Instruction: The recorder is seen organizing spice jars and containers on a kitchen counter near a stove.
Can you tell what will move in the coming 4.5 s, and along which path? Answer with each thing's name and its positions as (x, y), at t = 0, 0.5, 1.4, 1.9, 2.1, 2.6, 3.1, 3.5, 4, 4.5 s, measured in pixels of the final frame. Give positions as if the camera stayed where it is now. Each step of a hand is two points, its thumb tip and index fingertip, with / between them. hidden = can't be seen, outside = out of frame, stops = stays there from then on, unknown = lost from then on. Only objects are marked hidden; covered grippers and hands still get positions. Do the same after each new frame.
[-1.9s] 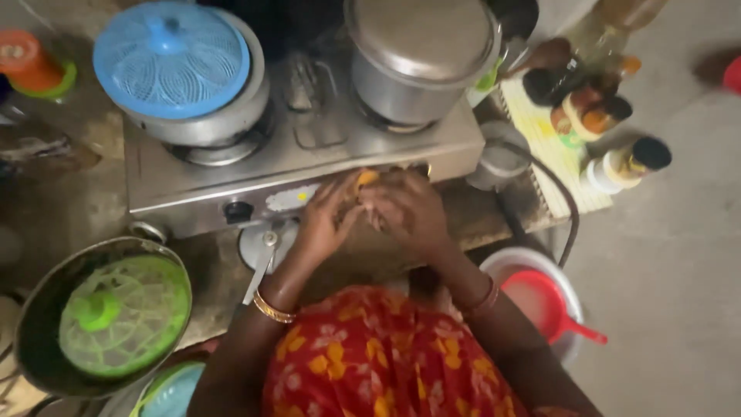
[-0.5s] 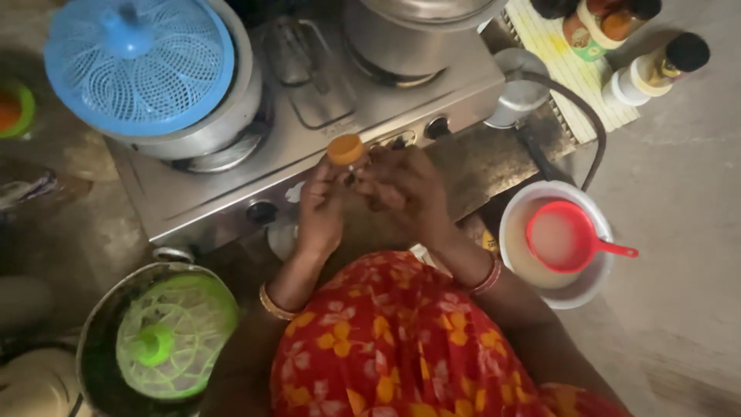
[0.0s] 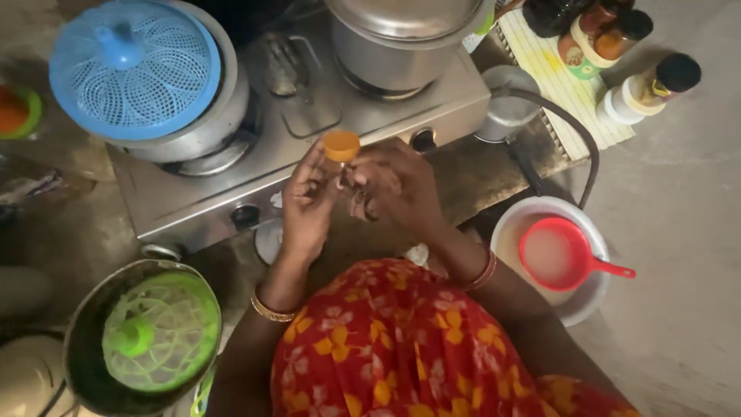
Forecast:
small spice jar with orange lid: (342, 156) (344, 163) (322, 150) (344, 178) (354, 174) (348, 177) (350, 174) (348, 160) (354, 164) (363, 161)
pinkish-brown patterned cloth: (362, 197) (380, 187) (371, 163) (385, 185) (389, 194) (379, 204) (376, 214) (386, 180) (387, 192) (393, 189)
left hand: (338, 180)/(320, 141) (343, 185)/(336, 156) (308, 161)/(328, 133) (320, 175)/(346, 162) (330, 173)/(355, 179) (333, 174)/(339, 188) (336, 174)/(340, 177) (357, 167)/(340, 152) (353, 176)/(346, 169) (354, 174)/(349, 155)
right hand: (366, 176)/(359, 160) (380, 164)/(369, 141) (374, 178)/(368, 158) (380, 165)/(375, 148) (384, 175)/(380, 158) (368, 196)/(365, 177) (371, 193)/(361, 177) (376, 171)/(362, 151) (372, 176)/(359, 158) (392, 185)/(384, 167)

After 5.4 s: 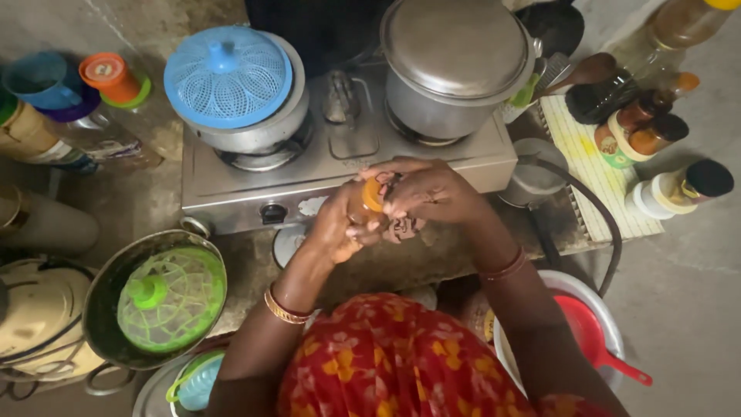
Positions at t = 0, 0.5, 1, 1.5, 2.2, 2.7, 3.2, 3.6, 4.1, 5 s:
small spice jar with orange lid: (366, 202) (370, 184) (372, 188) (370, 180) (373, 191) (359, 198) (376, 217) (370, 202) (366, 198) (374, 185)
pinkish-brown patterned cloth: (401, 218) (386, 227) (378, 220) (384, 230) (393, 231) (383, 225) (400, 220) (394, 231) (390, 211) (388, 225)
left hand: (350, 179)/(375, 189) (361, 180)/(357, 178) (349, 162)/(362, 169) (359, 182)/(354, 171) (354, 192)/(357, 184) (328, 181)/(351, 188) (347, 190)/(371, 200) (358, 204)/(359, 189) (348, 190)/(368, 180) (344, 171)/(381, 177)
right hand: (398, 207)/(386, 201) (380, 188)/(365, 168) (371, 209)/(379, 169) (380, 194)/(372, 172) (372, 203)/(376, 181) (381, 218)/(364, 201) (388, 209)/(380, 194) (388, 209)/(383, 182) (391, 192)/(390, 171) (386, 208)/(383, 197)

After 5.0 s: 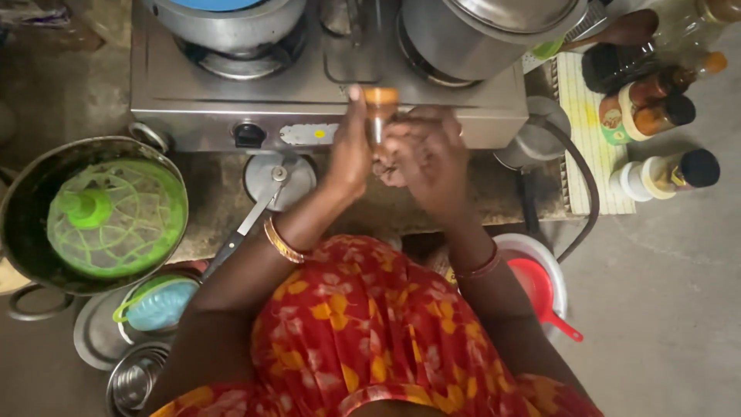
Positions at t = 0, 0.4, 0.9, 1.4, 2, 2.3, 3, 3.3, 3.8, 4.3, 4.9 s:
small spice jar with orange lid: (380, 114) (374, 75) (419, 29) (389, 26) (398, 56) (401, 72) (416, 86) (443, 76) (383, 88) (420, 93) (388, 115)
pinkish-brown patterned cloth: (396, 162) (385, 147) (392, 126) (405, 98) (423, 117) (418, 118) (390, 70) (366, 94) (367, 122) (353, 97) (359, 131)
left hand: (349, 90)/(388, 106) (345, 52)/(392, 66) (411, 35)/outside (383, 27)/(396, 26) (392, 55)/(403, 39) (395, 75)/(400, 48) (375, 81)/(386, 52) (358, 83)/(364, 59) (335, 63)/(367, 61) (354, 96)/(357, 56) (350, 91)/(367, 77)
right hand: (396, 142)/(396, 128) (392, 125)/(389, 115) (421, 66)/(407, 48) (404, 87)/(408, 62) (432, 50)/(429, 38) (434, 53)/(428, 41) (396, 112)/(416, 59) (426, 98)/(460, 45) (385, 115)/(399, 72) (423, 101)/(440, 60) (384, 137)/(391, 93)

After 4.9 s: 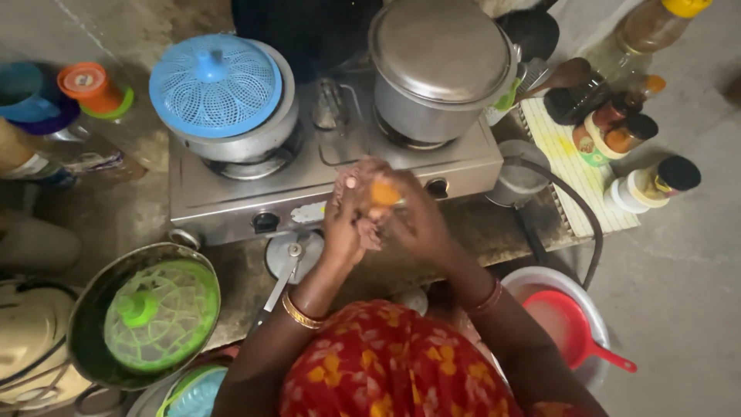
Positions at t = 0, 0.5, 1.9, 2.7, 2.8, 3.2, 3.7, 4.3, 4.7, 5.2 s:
small spice jar with orange lid: (382, 195) (425, 182) (563, 100) (551, 95) (563, 99) stops
pinkish-brown patterned cloth: (362, 208) (406, 168) (537, 110) (532, 100) (530, 97) (571, 142) (555, 185) (569, 195) (693, 70) (697, 25)
larger jar with yellow lid: (659, 21) (659, 21) (659, 21) (659, 21) (659, 21) (659, 21) (659, 21) (659, 21) (659, 21) outside
left hand: (349, 179)/(361, 164) (408, 174)/(413, 165) (536, 88)/(535, 94) (532, 80)/(530, 88) (531, 77)/(525, 86) (556, 146)/(559, 122) (543, 177)/(545, 171) (563, 181)/(565, 176) (541, 148)/(545, 127) (542, 142)/(547, 134)
right hand: (382, 212)/(382, 177) (431, 191)/(441, 158) (573, 97)/(602, 76) (564, 89)/(582, 82) (569, 83)/(576, 76) (584, 129)/(582, 113) (563, 161)/(551, 160) (586, 171)/(589, 156) (709, 43)/(740, 20) outside

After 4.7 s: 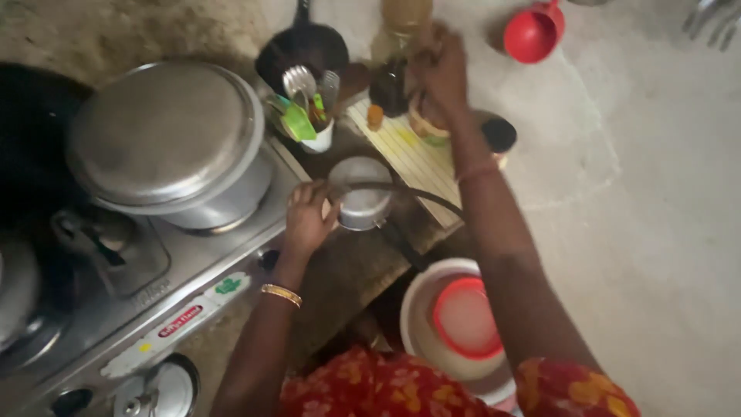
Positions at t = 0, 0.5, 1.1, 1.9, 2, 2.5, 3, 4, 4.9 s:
pinkish-brown patterned cloth: (426, 76) (422, 26) (433, 3) (356, 233) (335, 247) (240, 300) (161, 351) (161, 333) (148, 357)
larger jar with yellow lid: (406, 12) outside outside (285, 238) (255, 268) (105, 362) (67, 395) (82, 370) (69, 363)
left hand: (338, 204)/(330, 184) (333, 201)/(334, 191) (333, 195)/(336, 191) (328, 260)/(284, 206) (299, 285)/(252, 237) (177, 334)/(92, 318) (170, 348)/(105, 317) (171, 341)/(119, 304) (181, 335)/(126, 290)
right hand: (422, 51)/(434, 23) outside outside (333, 224)/(314, 195) (318, 233)/(297, 205) (222, 276)/(224, 238) (144, 336)/(126, 331) (158, 337)/(142, 324) (140, 333)/(121, 317)

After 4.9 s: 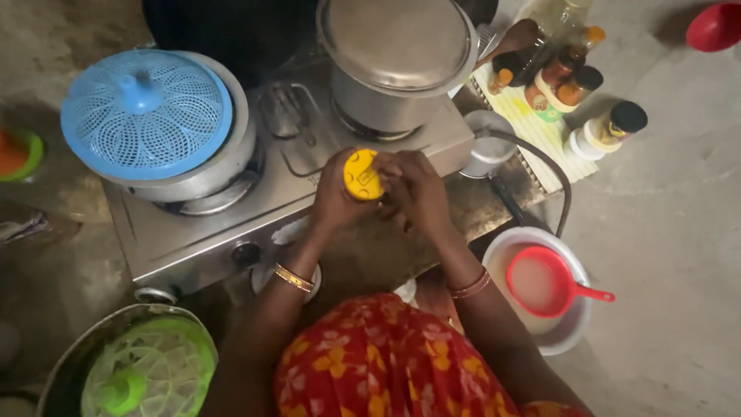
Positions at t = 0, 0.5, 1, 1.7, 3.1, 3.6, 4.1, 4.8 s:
pinkish-brown patterned cloth: (393, 199) (383, 195) (388, 184) (377, 202) (372, 208) (352, 209) (374, 205) (374, 219)
larger jar with yellow lid: (365, 177) (356, 167) (348, 174) (338, 178) (328, 177) (319, 176) (329, 173) (330, 178)
left hand: (379, 201)/(355, 148) (379, 191)/(345, 141) (366, 186)/(327, 147) (357, 191)/(312, 149) (346, 184)/(303, 148) (312, 160)/(301, 143) (323, 164)/(309, 143) (319, 170)/(316, 146)
right hand: (390, 179)/(382, 160) (383, 202)/(374, 180) (384, 183)/(376, 168) (367, 201)/(353, 183) (366, 187)/(360, 168) (349, 214)/(345, 204) (358, 192)/(354, 182) (362, 203)/(355, 188)

